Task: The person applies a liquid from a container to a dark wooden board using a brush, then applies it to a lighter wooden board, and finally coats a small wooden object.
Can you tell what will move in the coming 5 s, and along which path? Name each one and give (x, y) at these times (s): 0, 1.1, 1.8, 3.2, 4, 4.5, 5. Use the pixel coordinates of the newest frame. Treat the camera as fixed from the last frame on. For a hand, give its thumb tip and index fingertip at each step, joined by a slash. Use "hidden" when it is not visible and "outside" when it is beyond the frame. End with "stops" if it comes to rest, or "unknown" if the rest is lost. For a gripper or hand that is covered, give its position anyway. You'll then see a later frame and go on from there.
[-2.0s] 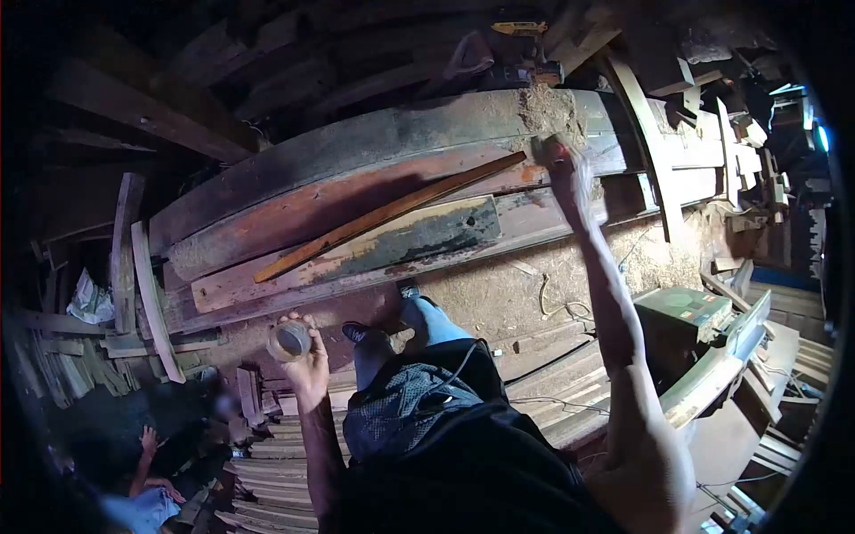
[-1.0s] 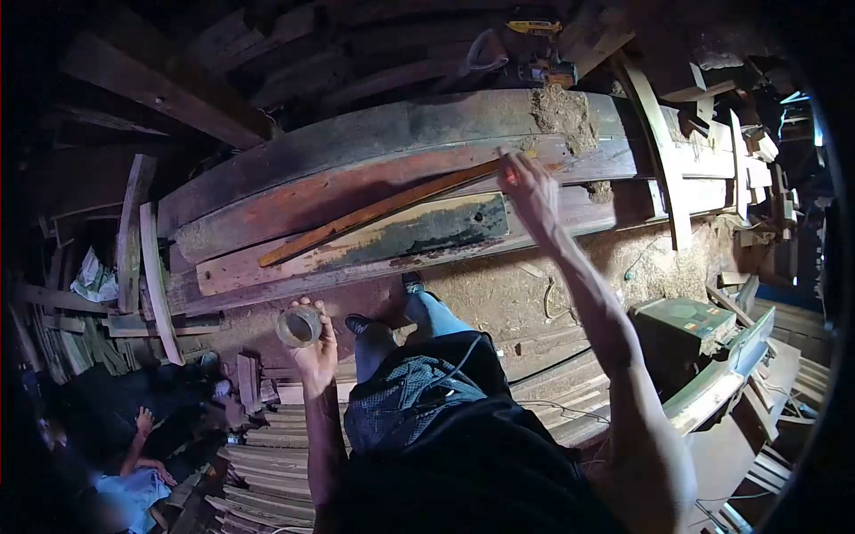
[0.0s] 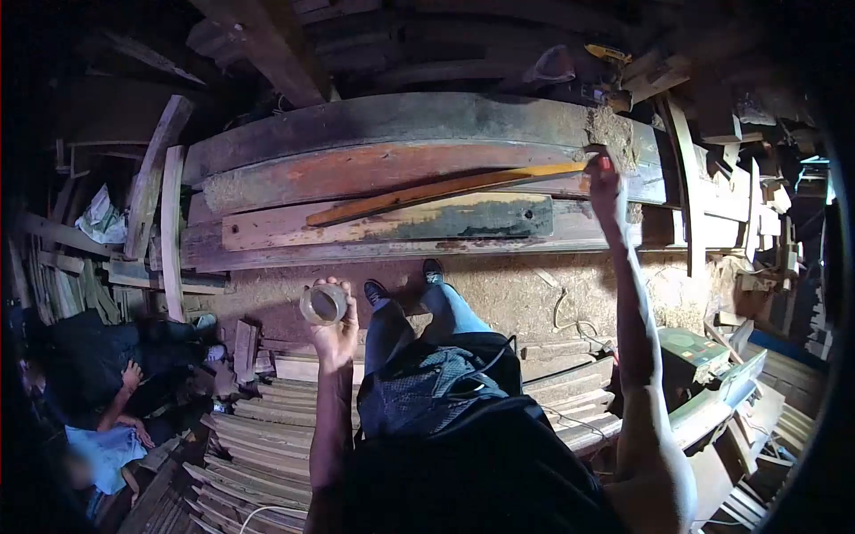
paintbrush with red-tipped handle: (598, 163) (463, 185) (462, 219) (315, 347) (325, 322) (314, 334) (332, 321)
clear plastic cup of varnish: (323, 304) (298, 323) (297, 319) (323, 290) (323, 302) (326, 297) (331, 295)
light wooden board: (452, 186) (443, 182) (447, 205) stops
left hand: (306, 293)/(319, 283) (280, 315)/(291, 301) (279, 310)/(292, 298) (295, 273)/(318, 271) (292, 278)/(313, 276) (294, 276)/(317, 272) (303, 275)/(322, 271)
right hand: (590, 162)/(586, 152) (432, 199)/(424, 186) (434, 232)/(424, 219) (319, 356)/(317, 343) (321, 323)/(329, 311) (313, 338)/(316, 325) (330, 331)/(337, 312)

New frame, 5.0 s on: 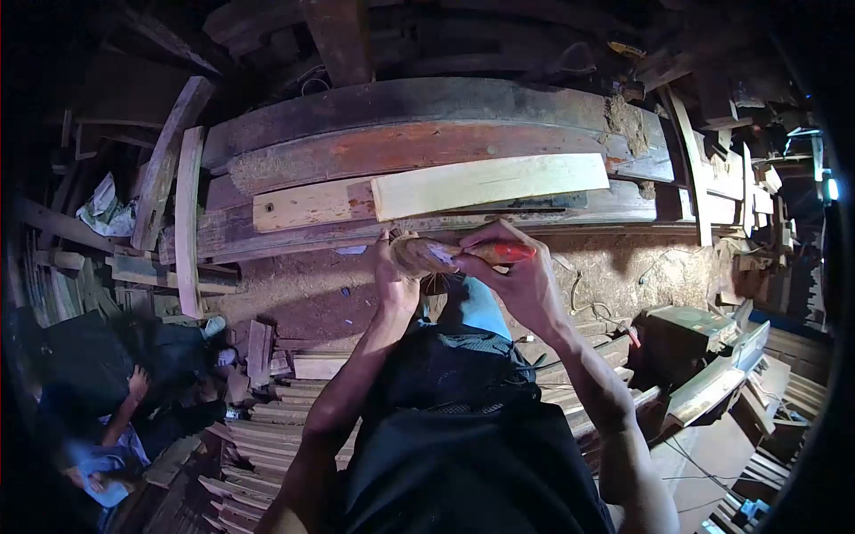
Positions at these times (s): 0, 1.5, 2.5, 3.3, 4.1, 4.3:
paintbrush with red-tipped handle: (465, 254) (387, 201) (519, 177) (547, 169) (528, 151) (591, 152)
clear plastic cup of varnish: (412, 255) (362, 285) (391, 261) (438, 246) (438, 237) (425, 241)
left hand: (381, 235)/(401, 230) (341, 267)/(355, 262) (372, 246)/(386, 236) (421, 231)/(432, 219) (426, 223)/(432, 211) (414, 228)/(419, 216)
right hand: (464, 264)/(469, 244) (392, 206)/(394, 197) (528, 178)/(528, 175) (558, 169)/(555, 166) (532, 150)/(533, 153) (595, 151)/(597, 150)

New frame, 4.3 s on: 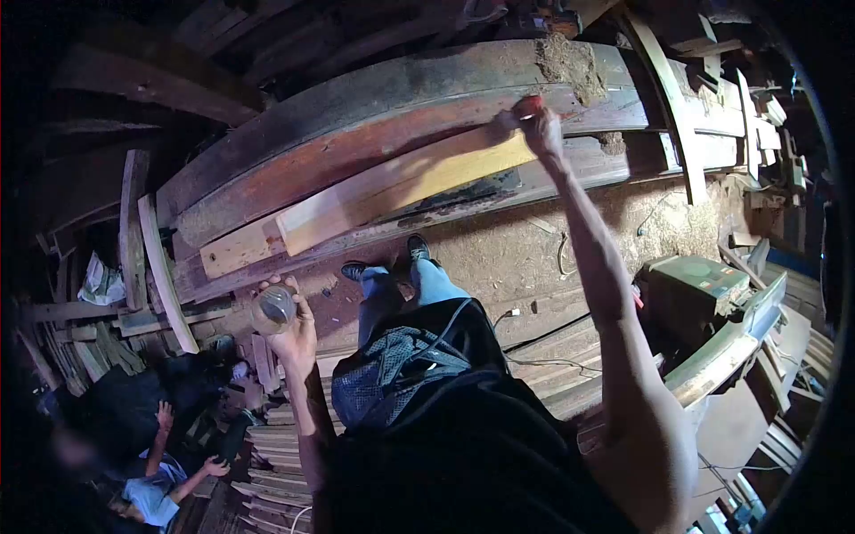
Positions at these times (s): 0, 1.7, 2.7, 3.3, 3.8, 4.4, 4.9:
paintbrush with red-tipped handle: (516, 116) (457, 141) (376, 155) (342, 174) (253, 223) (303, 204) (460, 139)
clear plastic cup of varnish: (274, 308) (245, 339) (230, 359) (224, 355) (231, 357) (247, 353) (270, 335)
left hand: (258, 302)/(266, 285) (231, 331)/(237, 320) (216, 350)/(222, 342) (210, 346)/(216, 341) (217, 345)/(224, 339) (231, 342)/(239, 334) (256, 327)/(264, 312)
right hand: (519, 114)/(524, 112) (449, 145)/(453, 139) (365, 157)/(369, 154) (339, 171)/(343, 171) (251, 227)/(252, 212) (296, 208)/(293, 197) (459, 135)/(463, 127)

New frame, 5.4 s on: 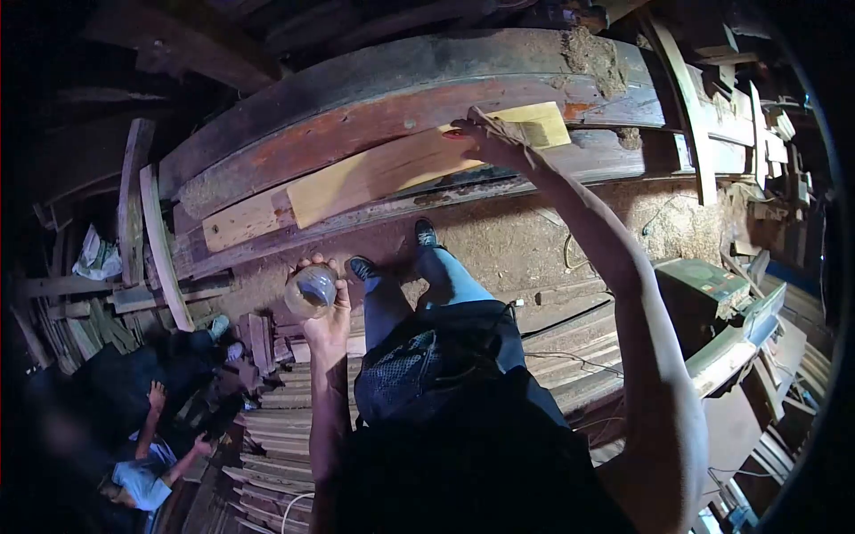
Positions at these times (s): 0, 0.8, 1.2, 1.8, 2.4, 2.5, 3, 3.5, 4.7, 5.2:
paintbrush with red-tipped handle: (492, 132) (486, 124) (490, 117) (499, 123) (501, 129) (500, 129) (504, 127) (497, 119) (306, 296) (265, 314)
clear plastic cup of varnish: (311, 291) (314, 293) (305, 301) (307, 306) (309, 300) (309, 301) (308, 296) (306, 291) (323, 264) (299, 280)
left hand: (293, 279)/(304, 262) (294, 287)/(305, 267) (284, 292)/(295, 275) (284, 296)/(296, 283) (288, 293)/(300, 275) (287, 293)/(299, 275) unknown
right hand: (467, 150)/(452, 124) (458, 165)/(441, 124) (455, 147)/(448, 126) (469, 148)/(451, 135) (470, 148)/(454, 134) (468, 147)/(453, 133) (463, 148)/(452, 130) (460, 130)/(454, 114) (304, 314)/(299, 292) (258, 319)/(259, 298)

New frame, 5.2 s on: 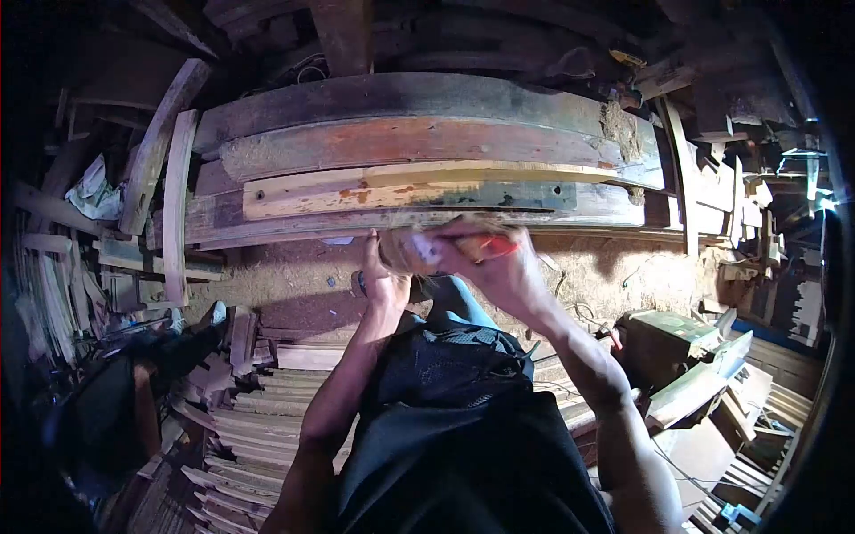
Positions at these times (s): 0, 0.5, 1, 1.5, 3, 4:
paintbrush with red-tipped handle: (448, 248) (404, 156) (530, 158) (439, 155) (414, 161) (509, 165)
clear plastic cup of varnish: (397, 251) (331, 285) (317, 290) (308, 290) (331, 281) (404, 249)
left hand: (367, 235)/(389, 228) (311, 268)/(322, 262) (297, 273)/(312, 268) (289, 270)/(303, 265) (310, 265)/(325, 257) (391, 234)/(402, 224)
right hand: (441, 251)/(439, 233) (405, 155)/(408, 148) (515, 155)/(519, 155) (438, 154)/(444, 148) (415, 167)/(414, 158) (512, 169)/(510, 161)

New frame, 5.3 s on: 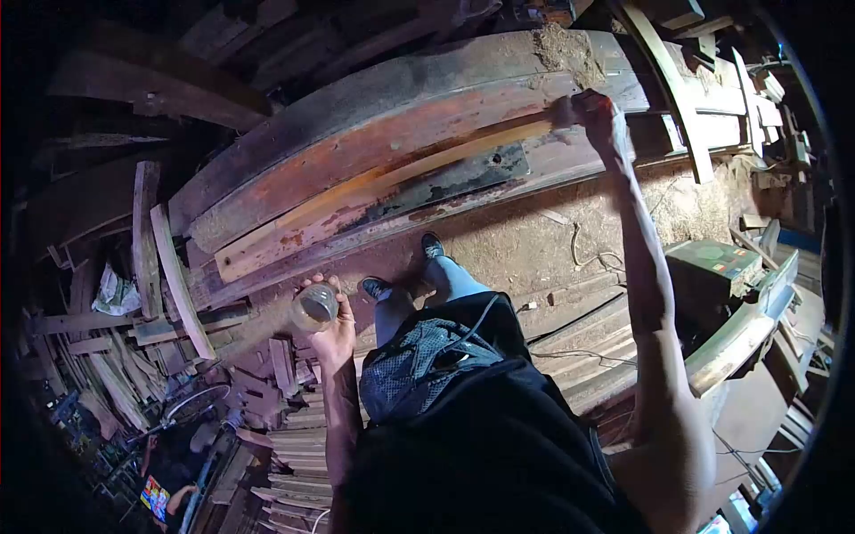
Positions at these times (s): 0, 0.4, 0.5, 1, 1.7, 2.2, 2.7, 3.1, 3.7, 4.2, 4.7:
paintbrush with red-tipped handle: (577, 109) (436, 164) (416, 170) (608, 121) (616, 116) (490, 126) (557, 111) (525, 130) (418, 174) (604, 117) (425, 154)
clear plastic cup of varnish: (315, 307) (314, 299) (313, 299) (317, 295) (318, 295) (331, 283) (328, 284) (326, 286) (318, 293) (310, 296) (309, 295)
left hand: (297, 298)/(307, 283) (298, 290)/(307, 275) (298, 288)/(308, 273) (300, 282)/(311, 269) (305, 281)/(314, 266) (318, 268)/(328, 253) (317, 269)/(326, 255) (313, 270)/(324, 255) (305, 278)/(314, 263) (297, 285)/(307, 269) (296, 282)/(307, 265)
right hand: (573, 106)/(572, 104) (436, 168)/(434, 157) (427, 170)/(425, 163) (601, 118)/(602, 116) (611, 108)/(611, 109) (494, 127)/(494, 123) (551, 112)/(549, 104) (531, 127)/(527, 115) (423, 179)/(415, 163) (603, 117)/(603, 115) (431, 158)/(433, 152)

